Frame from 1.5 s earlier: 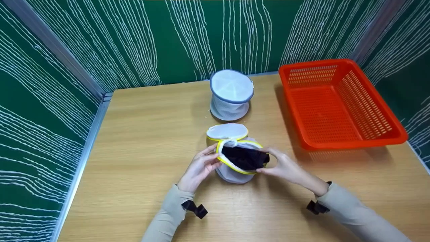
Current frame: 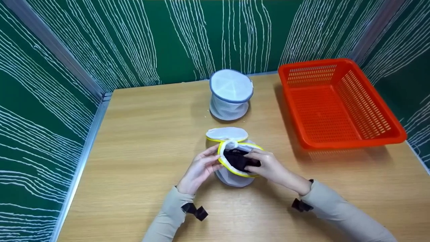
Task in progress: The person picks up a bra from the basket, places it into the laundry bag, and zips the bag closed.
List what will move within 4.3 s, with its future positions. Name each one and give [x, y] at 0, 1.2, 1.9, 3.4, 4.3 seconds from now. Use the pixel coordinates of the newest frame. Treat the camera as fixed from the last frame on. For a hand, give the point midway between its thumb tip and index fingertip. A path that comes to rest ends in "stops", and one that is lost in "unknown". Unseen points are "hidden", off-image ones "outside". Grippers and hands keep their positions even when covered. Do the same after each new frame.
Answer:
left hand: [229, 149] [224, 148] [219, 149] [220, 137] [225, 139]
right hand: [253, 162] [273, 149] [281, 146] [271, 135] [268, 137]

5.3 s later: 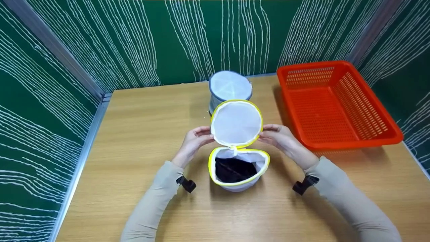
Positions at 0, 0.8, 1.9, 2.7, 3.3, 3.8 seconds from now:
white mesh laundry bag with yellow zipper: [237, 156] [238, 158] [238, 163] [236, 166] [238, 167] [241, 170]
left hand: [221, 132] [220, 131] [219, 151] [219, 150] [223, 151] [225, 152]
right hand: [269, 129] [273, 128] [272, 146] [270, 148] [268, 149] [262, 144]

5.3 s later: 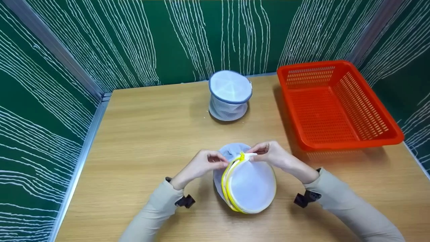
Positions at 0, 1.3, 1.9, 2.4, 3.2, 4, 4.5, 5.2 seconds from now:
white mesh laundry bag with yellow zipper: [245, 179] [246, 181] [250, 176] [251, 176] [249, 174] [245, 178] [247, 176] [252, 168]
left hand: [237, 163] [246, 156] [235, 156] [230, 164] [233, 155] [236, 158] [230, 159] [226, 174]
right hand: [256, 154] [256, 155] [264, 148] [266, 148] [250, 150] [250, 158] [255, 152] [269, 140]

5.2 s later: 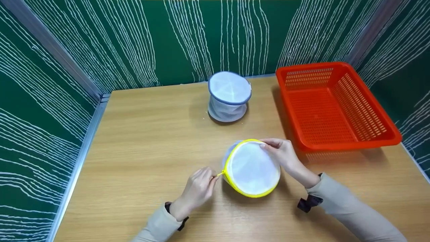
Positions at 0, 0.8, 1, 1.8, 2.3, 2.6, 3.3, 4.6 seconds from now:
white mesh laundry bag with yellow zipper: [251, 169] [247, 170] [246, 170] [245, 164] [247, 166] [248, 168] [252, 166] [252, 155]
left hand: [226, 175] [223, 168] [222, 163] [226, 146] [230, 144] [233, 146] [232, 156] [239, 173]
right hand: [269, 141] [269, 147] [267, 149] [248, 137] [241, 141] [244, 144] [255, 141] [272, 129]

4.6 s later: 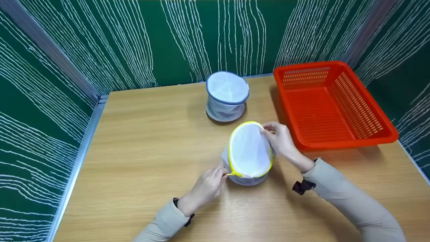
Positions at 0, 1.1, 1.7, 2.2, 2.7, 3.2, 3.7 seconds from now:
white mesh laundry bag with yellow zipper: [249, 155] [245, 155] [243, 153] [239, 149] [236, 137] stops
left hand: [236, 172] [232, 170] [228, 156] [226, 144] [223, 128] [221, 121] [221, 121]
right hand: [270, 128] [271, 133] [271, 134] [270, 129] [269, 120] stops

